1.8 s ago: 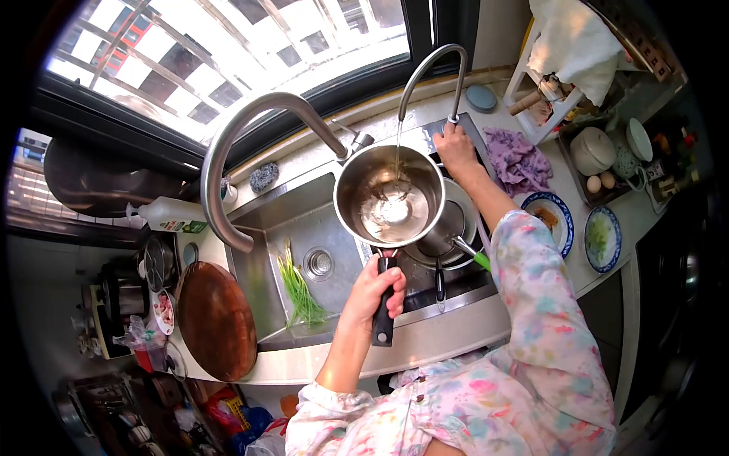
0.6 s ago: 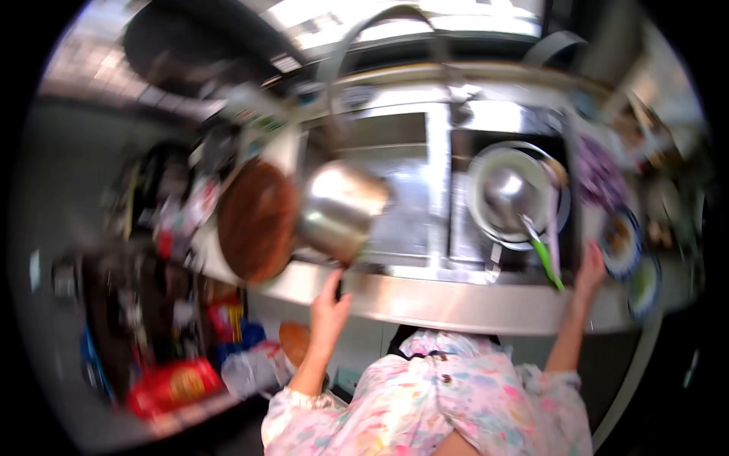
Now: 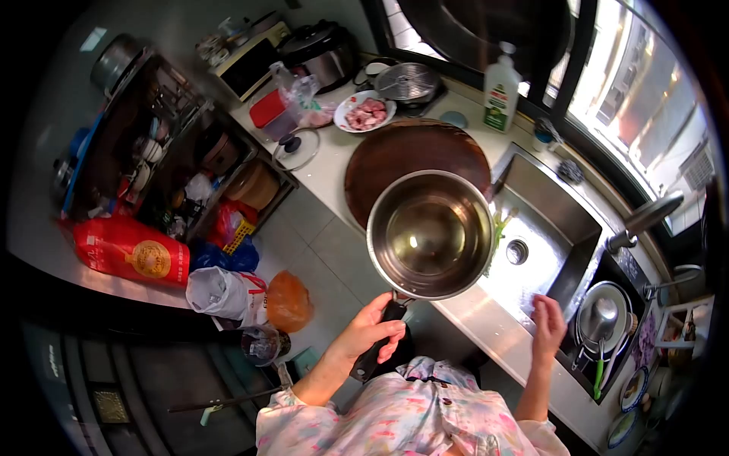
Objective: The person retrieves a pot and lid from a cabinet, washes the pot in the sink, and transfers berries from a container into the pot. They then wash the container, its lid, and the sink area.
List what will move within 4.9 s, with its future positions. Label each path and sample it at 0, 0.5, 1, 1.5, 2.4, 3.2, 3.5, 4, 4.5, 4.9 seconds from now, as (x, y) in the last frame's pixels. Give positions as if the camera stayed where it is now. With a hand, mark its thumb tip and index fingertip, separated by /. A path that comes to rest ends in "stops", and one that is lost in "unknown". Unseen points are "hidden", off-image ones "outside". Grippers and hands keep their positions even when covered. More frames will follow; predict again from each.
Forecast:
steel saucepan with black handle: (431, 236) (290, 196) (307, 153) (322, 148) stops
glass pot lid with black knob: (296, 148) (296, 148) (296, 148) (291, 146) (285, 141) stops
left hand: (405, 326)/(409, 296) (279, 245)/(285, 234) (278, 184)/(290, 180) (287, 140)/(285, 128) (277, 138)/(275, 127) (248, 110)/(252, 110) (243, 113)/(245, 110) (247, 101)/(252, 102) (265, 92)/(275, 99) (265, 97)/(273, 101)
right hand: (541, 303)/(537, 297) (327, 233)/(328, 226) (310, 178)/(312, 173) (310, 172)/(313, 166) (307, 162)/(312, 154) (272, 97)/(277, 90) (270, 93)/(273, 91) (268, 91)/(270, 92) (261, 90)/(263, 88) (259, 90)/(260, 89)

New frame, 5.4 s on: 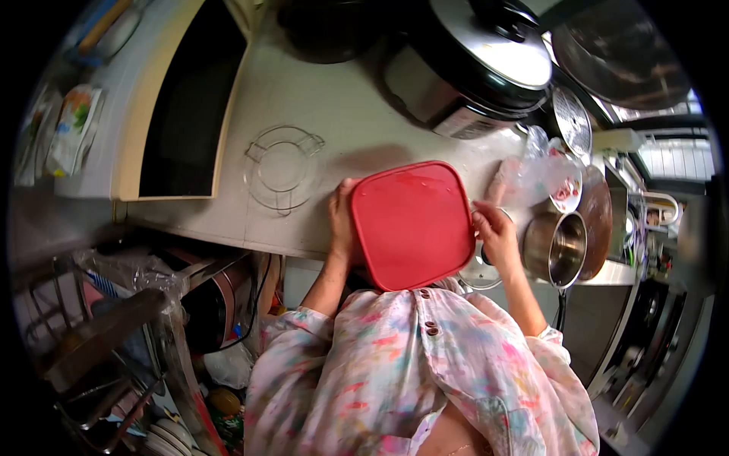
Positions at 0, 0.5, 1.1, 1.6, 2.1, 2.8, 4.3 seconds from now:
glass pot lid with black knob: (484, 264) (484, 264) (484, 264) (484, 264) (484, 264) (484, 264) (587, 351)
red square container lid: (412, 225) (410, 235) (389, 236) (393, 246) (412, 254) (347, 120) (347, 120)
clear plastic container of red berries: (408, 230) (406, 239) (389, 241) (395, 247) (403, 194) (399, 230) (398, 217)
left hand: (346, 180)/(368, 184) (342, 211)/(350, 220) (338, 201)/(358, 205) (415, 177)/(424, 195) (417, 177)/(429, 185) (377, 248)/(368, 209) (582, 356)/(577, 346)
right hand: (474, 216)/(472, 208) (482, 205)/(478, 195) (475, 257)/(475, 251) (473, 222)/(474, 212) (501, 258)/(516, 241) (459, 182)/(464, 165) (599, 367)/(602, 357)

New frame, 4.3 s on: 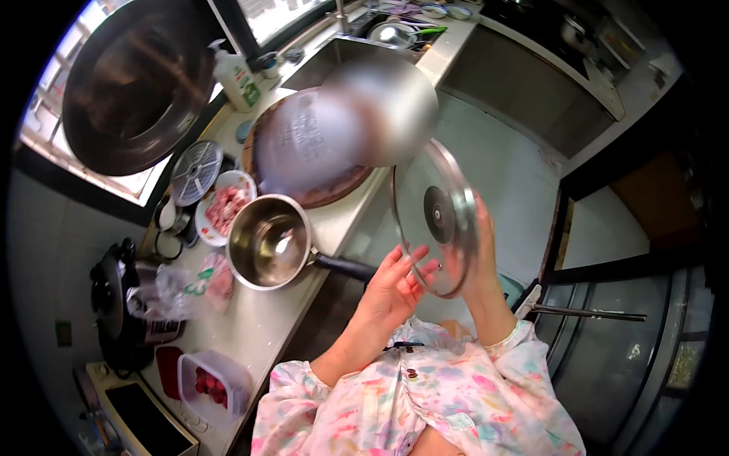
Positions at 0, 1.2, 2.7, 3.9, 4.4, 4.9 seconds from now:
glass pot lid with black knob: (435, 217) (371, 52) (363, 53) (357, 56) (364, 72) (373, 71)
left hand: (409, 256)/(411, 242) (378, 57)/(365, 63) (373, 46)/(361, 42) (357, 65)/(345, 68) (351, 75)/(351, 77) (361, 72)/(357, 73)
right hand: (464, 205)/(454, 186) (367, 24)/(365, 26) (370, 42)/(369, 46) (376, 57)/(364, 51) (344, 10)/(343, 8) (338, 8)/(336, 14)

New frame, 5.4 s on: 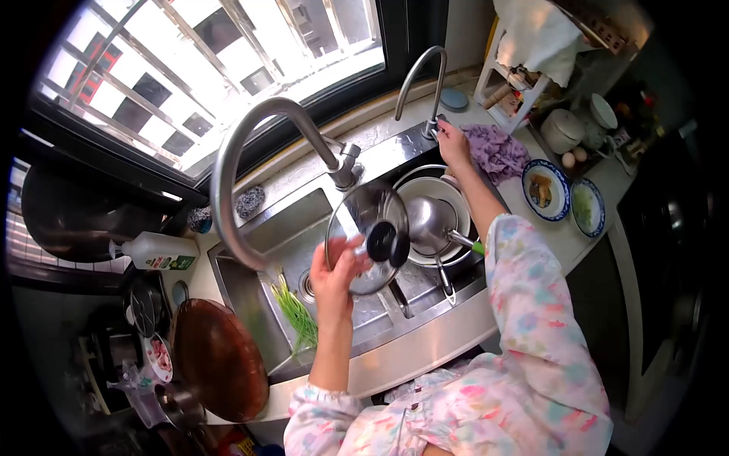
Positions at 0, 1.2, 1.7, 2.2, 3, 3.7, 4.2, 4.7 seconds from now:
glass pot lid with black knob: (369, 237) (408, 146) (358, 257) (274, 365) (190, 336) (190, 328) stops
clear plastic container of red berries: (145, 402) (145, 402) (145, 402) (145, 402) (145, 402) (149, 405) (141, 406) (221, 422)
left hand: (350, 253)/(343, 241) (409, 166)/(400, 159) (325, 273)/(325, 270) (252, 379)/(253, 376) (196, 455)/(185, 453) (147, 422)/(157, 419) (155, 433)/(151, 424) outside/(187, 446)
right hand: (439, 132)/(439, 122) (427, 144)/(427, 144) (441, 135)/(440, 126) (262, 391)/(244, 376) (174, 343)/(168, 329) (192, 365)/(185, 351) (260, 454)/(266, 448) outside

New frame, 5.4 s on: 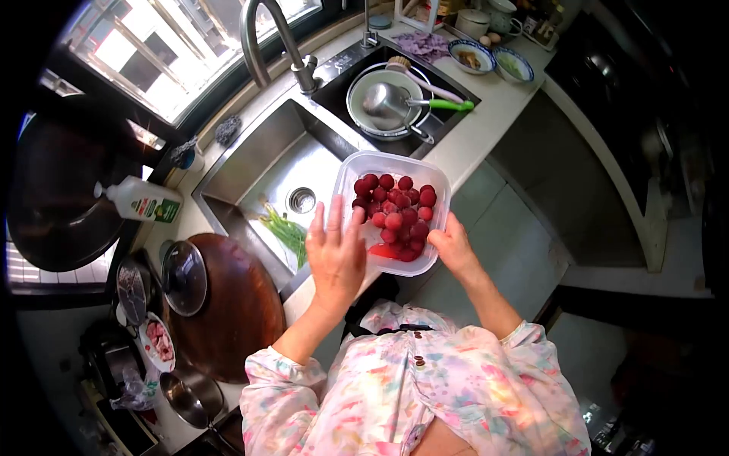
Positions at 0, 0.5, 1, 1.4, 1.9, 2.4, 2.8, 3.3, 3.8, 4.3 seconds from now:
clear plastic container of red berries: (391, 213) (382, 126) (361, 86) (344, 83) (345, 85) (346, 79) (347, 72) (346, 76) (342, 79) (349, 69)
left hand: (356, 241)/(359, 207) (353, 160)/(341, 138) (364, 100)/(340, 98) (351, 98)/(326, 97) (330, 104)/(312, 92) (353, 77)/(344, 76) (372, 68)/(361, 65) (370, 77)/(365, 66) (370, 78)/(366, 73) (361, 73)/(355, 75)
right hand: (434, 233)/(427, 206) (419, 107)/(411, 98) (377, 47)/(372, 36) (375, 50)/(368, 57) (381, 60)/(365, 61) (386, 71)/(372, 59) (390, 67)/(376, 56) (387, 71)/(378, 59) (383, 73)/(371, 56) (386, 63)/(372, 59)

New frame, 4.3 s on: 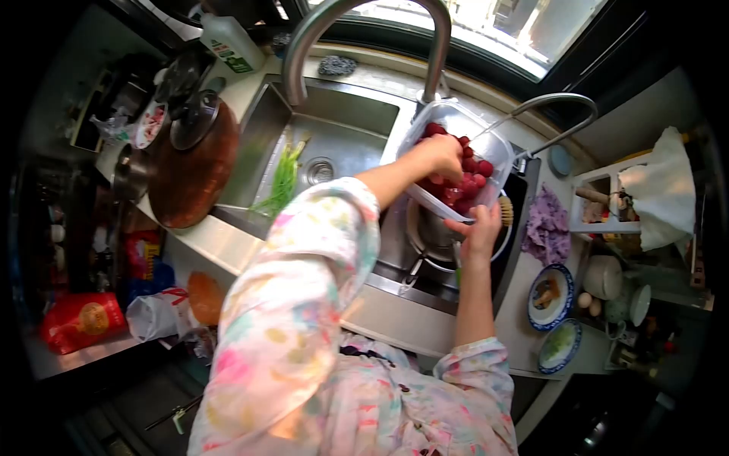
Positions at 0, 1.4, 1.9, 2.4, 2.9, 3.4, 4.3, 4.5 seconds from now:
clear plastic container of red berries: (456, 161) (460, 162) (458, 162) (461, 160) (461, 161) (462, 164) (449, 174) (429, 181)
left hand: (456, 179)/(452, 172) (461, 167)/(463, 168) (460, 182)/(471, 178) (455, 175)/(463, 174) (453, 190)/(467, 169) (463, 184)/(473, 154) (400, 188)/(404, 158) (375, 197)/(382, 160)
right hand: (476, 206)/(480, 185) (483, 206)/(486, 183) (482, 207)/(487, 182) (486, 206)/(488, 182) (488, 204)/(490, 181) (486, 208)/(493, 184) (514, 166)/(519, 163) (513, 162)/(518, 164)

